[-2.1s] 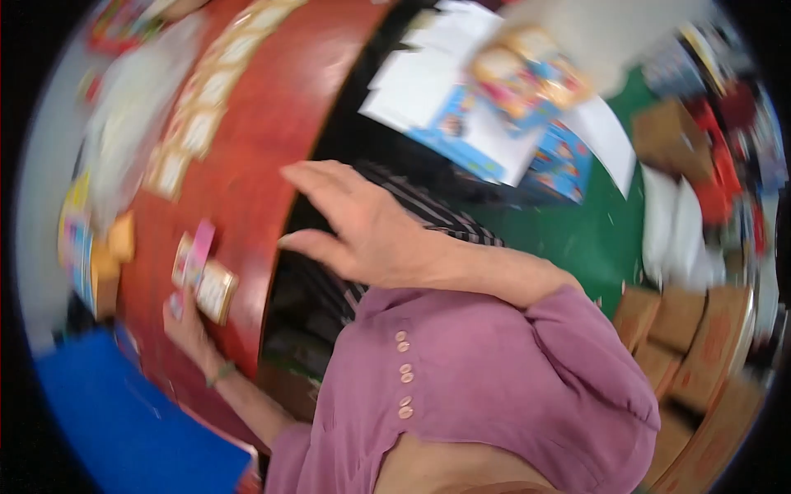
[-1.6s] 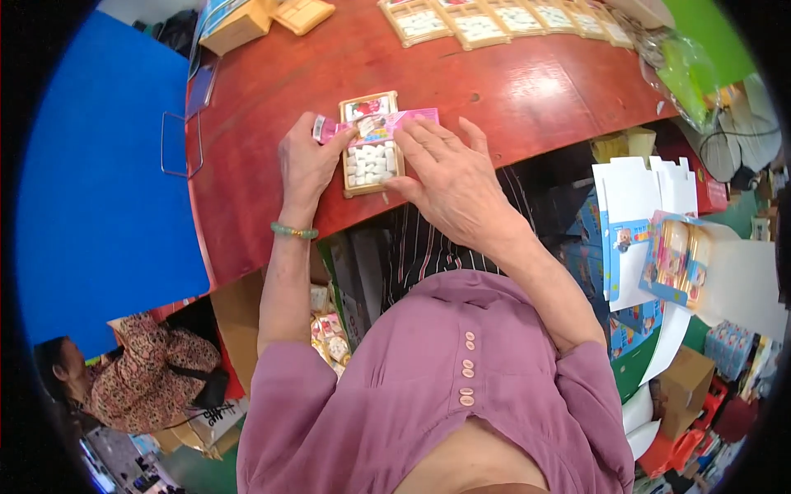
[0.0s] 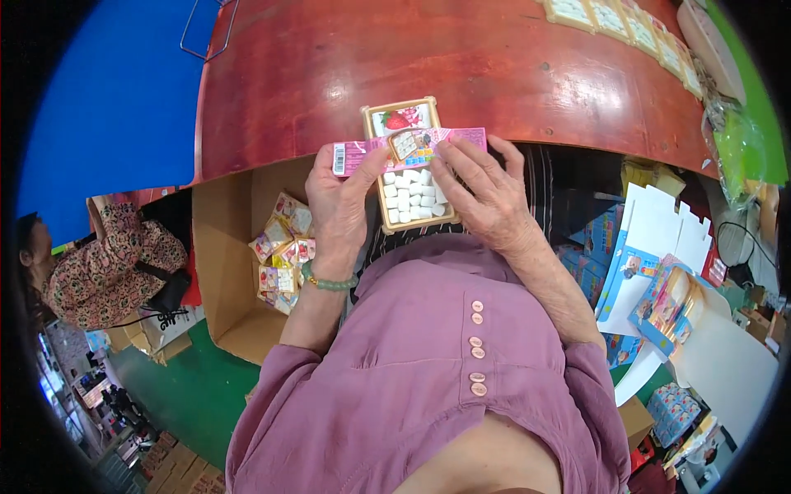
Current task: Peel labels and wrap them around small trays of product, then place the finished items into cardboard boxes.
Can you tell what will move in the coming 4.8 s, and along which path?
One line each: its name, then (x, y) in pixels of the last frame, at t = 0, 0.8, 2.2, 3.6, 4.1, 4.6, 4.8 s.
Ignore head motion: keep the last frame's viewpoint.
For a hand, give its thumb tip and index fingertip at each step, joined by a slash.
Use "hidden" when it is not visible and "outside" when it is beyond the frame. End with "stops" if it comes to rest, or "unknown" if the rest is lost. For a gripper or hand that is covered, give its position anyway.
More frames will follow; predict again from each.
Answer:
small tan candy tray with strawberry picture: (410, 164) (433, 157) (439, 177) (330, 204) (319, 237) (353, 217) (364, 221)
pink label strip: (409, 148) (414, 163) (430, 199) (331, 204) (324, 242) (360, 224) (370, 229)
left hand: (379, 150)/(365, 146) (407, 171)/(374, 158) (414, 184)/(422, 174) (280, 278)/(275, 260) (314, 254)/(308, 239) (344, 232)/(341, 220) (354, 235)/(354, 223)
right hand: (453, 185)/(438, 164) (459, 166)/(458, 143) (463, 184)/(461, 178) (332, 192)/(316, 178) (326, 234)/(320, 223) (368, 219)/(358, 198) (371, 226)/(366, 207)

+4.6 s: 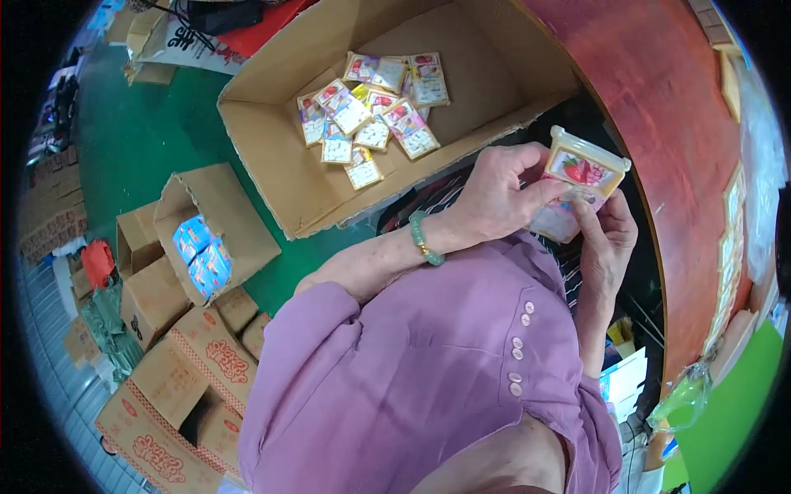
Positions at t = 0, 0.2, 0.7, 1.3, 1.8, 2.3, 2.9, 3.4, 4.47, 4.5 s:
small tan candy tray with strawberry picture: (576, 185) (570, 195) (471, 116) (602, 134) (624, 421) (597, 442) (717, 319) (722, 155) (622, 391) (625, 378)
pink label strip: (575, 196) (568, 204) (470, 119) (599, 137) (623, 421) hidden hidden (707, 143) (625, 374) (630, 360)
blue display box with open white lid: (580, 435) (580, 435) (580, 435) (580, 435) (564, 438) (562, 440) (678, 328) (698, 163) (580, 435) (580, 435)
left hand: (567, 188)/(564, 173) (556, 193)/(556, 181) (464, 104)/(468, 90) (622, 124)/(636, 111) (626, 426)/(629, 421) (588, 437)/(597, 434) (700, 322)/(712, 316) (711, 163)/(720, 149) (615, 396)/(624, 389) (620, 380)/(632, 374)
right hand: (582, 201)/(589, 178) (573, 206)/(579, 187) (535, 190)/(546, 171) (572, 466)/(568, 462) (540, 486)/(538, 472) (528, 475)/(534, 469) (682, 396)/(687, 380) (735, 235)/(736, 234) (538, 491)/(535, 486) outside

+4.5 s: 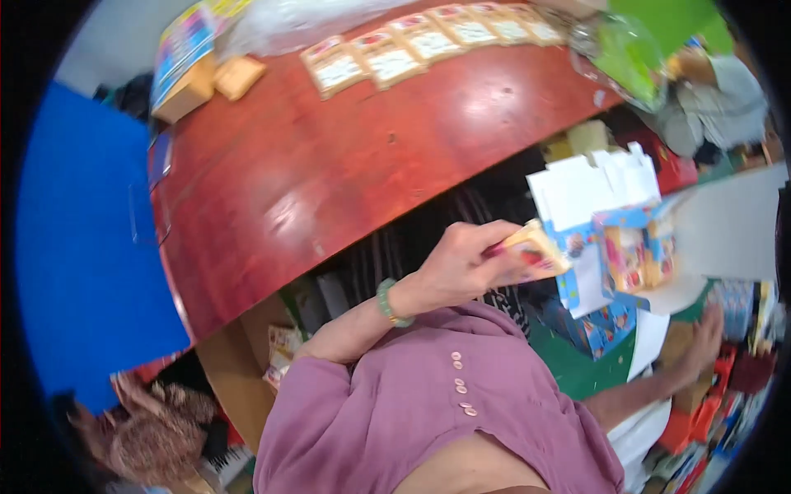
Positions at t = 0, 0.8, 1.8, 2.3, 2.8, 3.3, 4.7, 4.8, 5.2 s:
small tan candy tray with strawberry picture: (528, 254) (283, 388) hidden hidden hidden hidden hidden hidden hidden
pink label strip: (502, 252) (282, 386) hidden hidden hidden hidden hidden hidden hidden
multicolored label sheet: (183, 47) (183, 47) (177, 45) (184, 47) (176, 75) (254, 209) (287, 235) (287, 236) (293, 225)
left hand: (526, 267)/(528, 239) (277, 382)/(275, 379) (182, 61)/(171, 49) (200, 66)/(193, 69) (195, 89)/(195, 83) (320, 260)/(311, 236) (359, 267)/(322, 236) (355, 270)/(322, 241) (246, 301)/(227, 293)
right hand: (714, 309)/(714, 300) (369, 181)/(363, 158) (256, 179)/(247, 151) (256, 178)/(248, 151) (268, 103)/(262, 120) (338, 166)/(334, 144) (392, 218)/(391, 178) stops

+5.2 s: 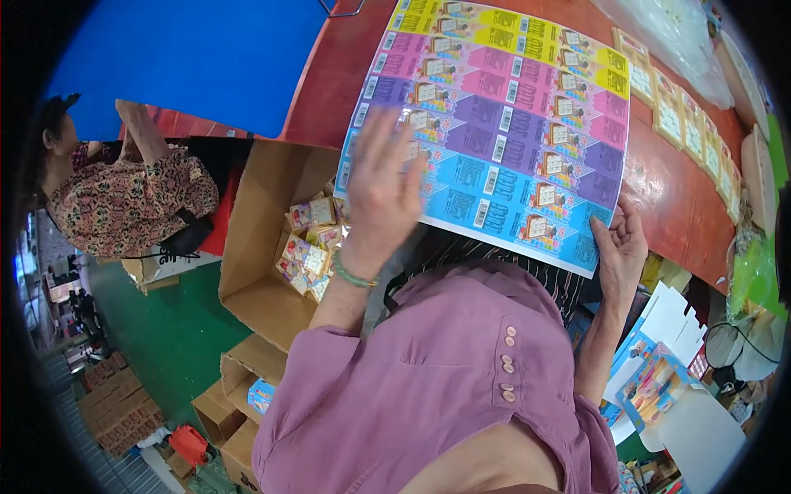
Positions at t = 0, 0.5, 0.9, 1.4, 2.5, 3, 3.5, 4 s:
multicolored label sheet: (494, 130) (499, 124) (482, 117) (485, 115) (525, 117) (517, 133) (508, 147) (505, 152)
left hand: (419, 158)/(409, 132) (350, 180)/(354, 169) (307, 98)/(314, 71) (146, 12)/outside (586, 174)/(590, 128) (580, 201)/(596, 175) (569, 243)/(583, 218) (561, 246)/(576, 226)
right hand: (596, 220)/(614, 192) (584, 228)/(614, 197) (532, 272)/(554, 222) (659, 112)/(719, 64) (615, 170)/(605, 161) (612, 217)/(599, 194) (601, 233)/(588, 205) (592, 241)/(583, 210)

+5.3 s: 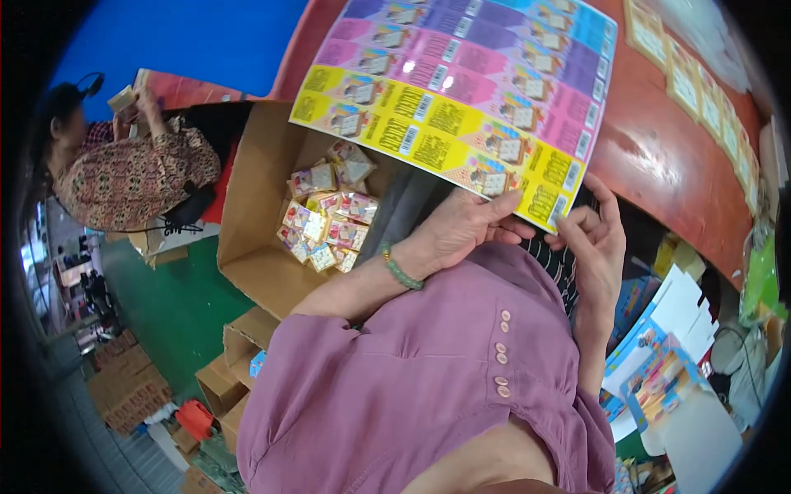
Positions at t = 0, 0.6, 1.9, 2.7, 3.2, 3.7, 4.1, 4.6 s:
multicolored label sheet: (467, 80) (382, 113) (402, 130) (430, 114) (521, 148) (567, 150) (600, 188) (604, 205)
left hand: (516, 196)/(529, 193) (435, 253)/(450, 181) (300, 199)/(279, 172) (297, 6)/(314, 0) outside (512, 4)/(520, 11) (571, 135)/(572, 133) (558, 175)/(564, 180)
right hand: (562, 219)/(575, 183) (593, 139)/(578, 98) (481, 279)/(465, 225) (544, 139)/(583, 117) (601, 236)/(615, 236) (653, 242)/(652, 236) (620, 232)/(636, 218) (575, 206)/(588, 186)

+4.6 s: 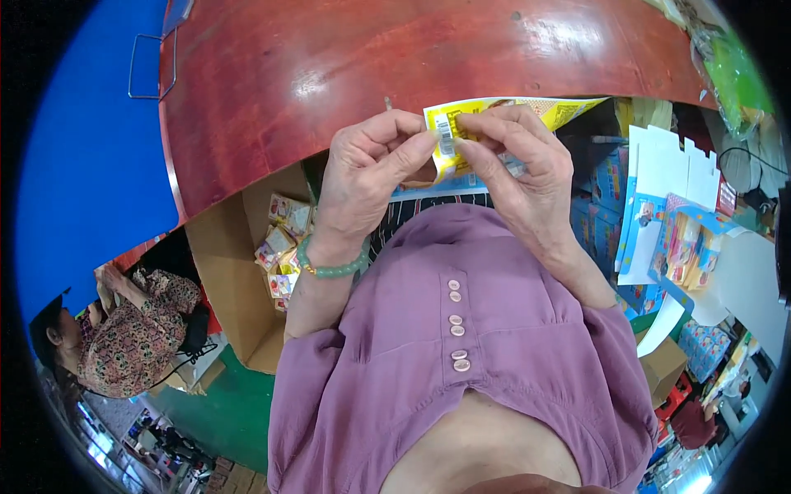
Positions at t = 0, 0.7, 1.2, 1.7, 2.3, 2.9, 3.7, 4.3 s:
multicolored label sheet: (494, 130) (529, 156) (525, 156) (520, 155) (514, 155) (512, 158) (509, 161) (509, 166)
left hand: (423, 135)/(437, 134) (491, 192)/(498, 186) (496, 201)/(500, 192) (499, 207)/(507, 195) (497, 210)/(500, 199) (493, 211)/(497, 201) (494, 212)/(495, 202) (493, 218)/(497, 210)
right hand: (465, 151)/(465, 123) (509, 205)/(513, 180) (510, 210)/(513, 187) (518, 215)/(520, 195) (521, 206)/(519, 196) (515, 209)/(516, 197) (517, 204)/(514, 196) (512, 210)/(512, 203)

